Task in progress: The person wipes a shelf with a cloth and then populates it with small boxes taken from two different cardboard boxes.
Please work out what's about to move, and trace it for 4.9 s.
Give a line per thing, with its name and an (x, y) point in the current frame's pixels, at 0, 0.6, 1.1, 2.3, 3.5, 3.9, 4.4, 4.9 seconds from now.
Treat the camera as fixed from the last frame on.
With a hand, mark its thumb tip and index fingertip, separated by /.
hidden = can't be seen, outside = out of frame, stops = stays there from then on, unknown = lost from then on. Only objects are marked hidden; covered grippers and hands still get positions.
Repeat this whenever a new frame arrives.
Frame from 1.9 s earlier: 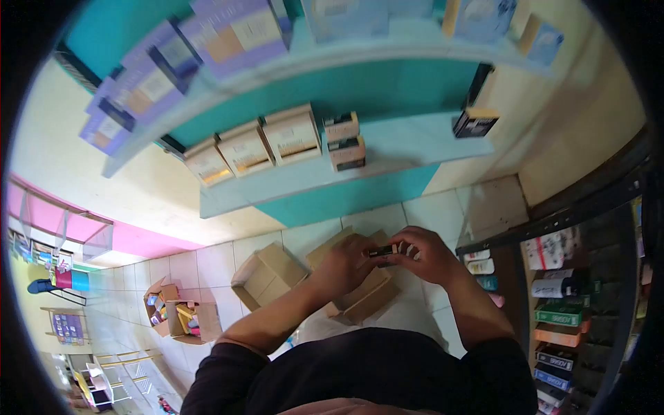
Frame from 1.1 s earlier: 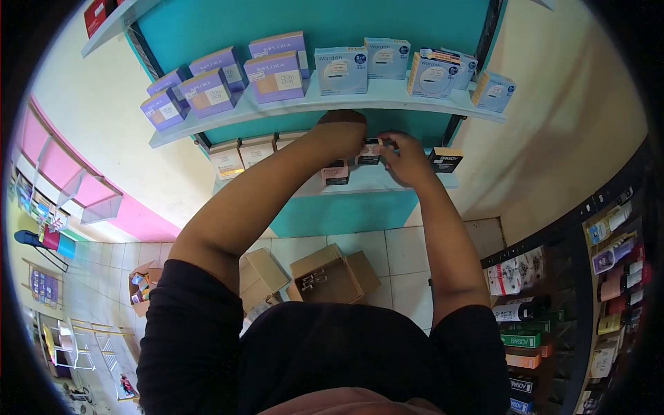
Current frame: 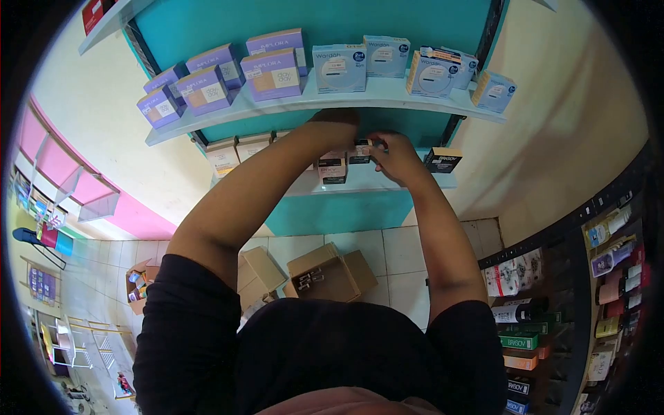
small pink and black Pixy box: hidden hidden hidden (312, 285) (381, 231) (373, 165) (366, 166) (363, 168)
left hand: (349, 150)/(348, 140) (348, 153)/(347, 135) (300, 215)/(298, 209) (306, 292)/(303, 283) (361, 235)/(360, 215) (359, 169)/(363, 157) (355, 164)/(355, 156) (347, 166)/(349, 156)
right hand: (366, 150)/(368, 141) (367, 151)/(370, 143) (374, 214)/(391, 220) (321, 283)/(320, 281) (381, 228)/(382, 208) (381, 170)/(383, 155) (373, 169)/(375, 157) (370, 171)/(372, 159)

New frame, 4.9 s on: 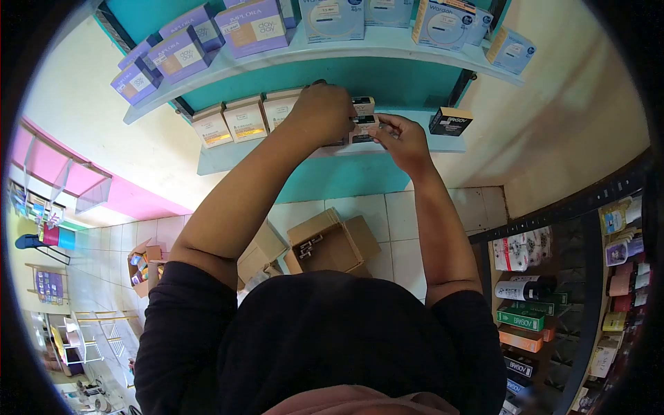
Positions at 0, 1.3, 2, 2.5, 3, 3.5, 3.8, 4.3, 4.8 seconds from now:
small pink and black Pixy box: hidden hidden hidden (307, 254) (331, 250) (419, 138) (408, 128) (399, 126) (398, 127)
left hand: (345, 126)/(348, 115) (287, 213)/(282, 218) (300, 263)/(298, 259) (301, 264)/(301, 262) (322, 256)/(321, 249) (408, 144)/(406, 130) (393, 122)/(393, 114) (385, 122)/(383, 114) (383, 124)/(380, 116)
right hand: (372, 132)/(373, 118) (340, 221)/(349, 220) (309, 261)/(305, 257) (312, 258)/(310, 256) (334, 252)/(335, 243) (427, 146)/(430, 128) (415, 128)/(417, 117) (407, 124)/(409, 114) (406, 125)/(409, 115)

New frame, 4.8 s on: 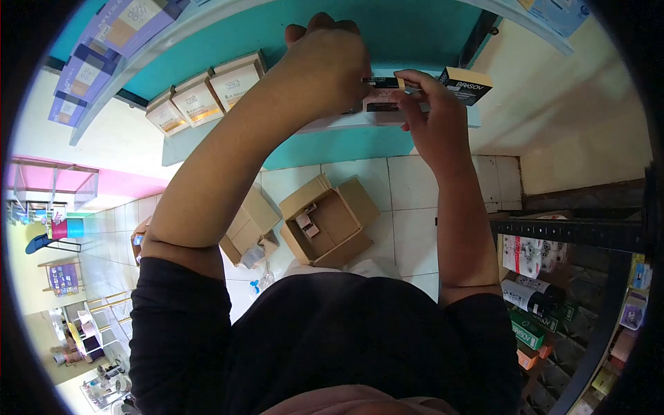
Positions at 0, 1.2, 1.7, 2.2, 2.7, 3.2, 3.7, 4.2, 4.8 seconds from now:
small pink and black Pixy box: (383, 94) (376, 72) stops
small pink and black Pixy box: hidden hidden hidden hidden hidden hidden hidden (318, 238) (329, 230)
left hand: (359, 92)/(356, 80) (356, 52)/(348, 30) (358, 60)/(346, 37) (358, 69)/(344, 54) (344, 57)/(341, 47) (255, 196)/(232, 186) (314, 245)/(307, 236) (322, 245)/(322, 245) (320, 232)/(317, 226)
right hand: (395, 92)/(399, 77) (386, 67)/(392, 51) (394, 68)/(399, 52) (397, 67)/(400, 50) (387, 67)/(384, 51) (356, 206)/(362, 196) (314, 242)/(316, 231) (318, 251)/(322, 232) (324, 234)/(335, 226)

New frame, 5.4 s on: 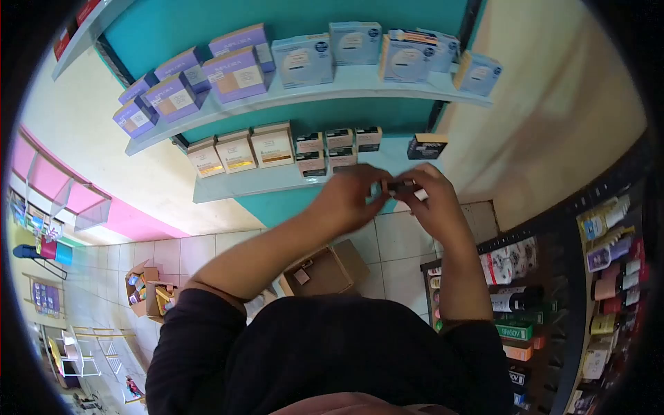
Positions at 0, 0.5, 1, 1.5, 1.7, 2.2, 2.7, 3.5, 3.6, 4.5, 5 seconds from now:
small pink and black Pixy box: (400, 188) (390, 161) (402, 162) (390, 151) (381, 160) (376, 160) stops
left hand: (385, 199)/(388, 181) (374, 158)/(381, 143) (406, 157)/(381, 157) (389, 156)/(371, 151) (374, 162)/(368, 147) (371, 157)/(366, 145) (370, 155)/(367, 144) (344, 134)/(345, 129) (332, 161)/(331, 153) (307, 259)/(304, 254) (298, 263)/(296, 259)
right hand: (399, 195)/(399, 180) (389, 169)/(392, 156) (395, 172)/(409, 170) (383, 172)/(397, 164) (377, 174)/(402, 151) (362, 174)/(387, 158) (363, 173)/(388, 163) (363, 172)/(388, 161) (363, 172)/(388, 159) (382, 241)/(391, 236) (408, 163)/(452, 150)

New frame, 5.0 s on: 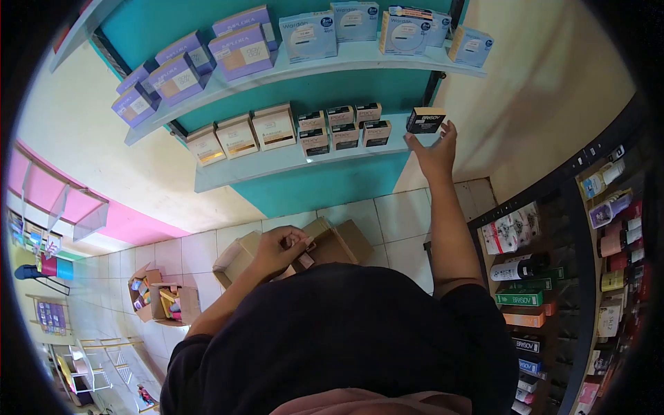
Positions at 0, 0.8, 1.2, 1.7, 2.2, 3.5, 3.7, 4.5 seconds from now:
small pink and black Pixy box: (368, 113) (368, 113) (368, 113) (370, 112) (385, 112) (395, 110) (395, 110) hidden
small pink and black Pixy box: (377, 134) (377, 134) (377, 134) (376, 133) (391, 130) (397, 130) (398, 130) hidden
left hand: (307, 241)/(305, 238) (300, 236)/(298, 231) (313, 169)/(305, 147) (363, 105)/(365, 90) (375, 112)/(375, 98) (388, 113)/(386, 106) (386, 114)/(385, 106) (340, 109)/(340, 93)
right hand: (408, 136)/(449, 123) (409, 135)/(450, 124) (395, 131)/(398, 91) (386, 133)/(378, 114) (402, 134)/(395, 119) (408, 132)/(403, 116) (407, 132)/(403, 117) (364, 144)/(359, 119)

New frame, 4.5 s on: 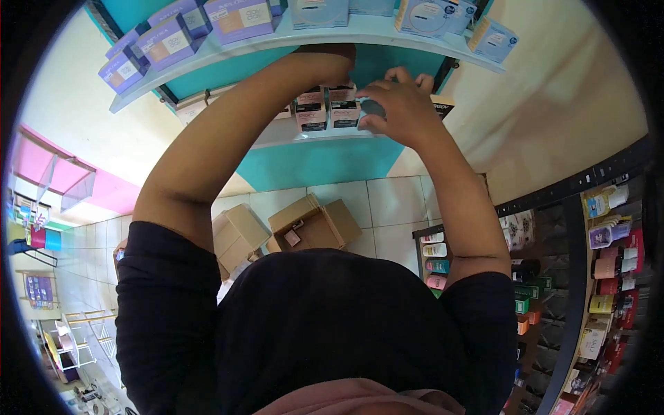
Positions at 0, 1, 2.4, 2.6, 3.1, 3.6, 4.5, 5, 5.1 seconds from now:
small pink and black Pixy box: (341, 92) (367, 92) (373, 91) (373, 92) hidden hidden hidden (364, 92) (364, 92)
small pink and black Pixy box: (344, 115) (366, 112) (372, 113) stops
small pink and black Pixy box: (309, 96) hidden hidden hidden (310, 96) (320, 94) (339, 92) stops
small pink and black Pixy box: (311, 117) (311, 117) (311, 117) (311, 117) (312, 117) (325, 116) (343, 114) stops
left hand: (343, 85)/(345, 68) (358, 94)/(355, 85) (363, 97)/(363, 86) (364, 95)/(362, 82) (305, 92)/(308, 75) (314, 97)/(315, 85) (333, 94)/(336, 82) stops
right hand: (365, 125)/(362, 97) (381, 116)/(375, 99) (391, 119)/(385, 89) (391, 112)/(386, 85) (319, 127)/(318, 99) (331, 118)/(325, 101) (351, 115)/(347, 98) (370, 111)/(367, 78) (370, 110)/(366, 78)

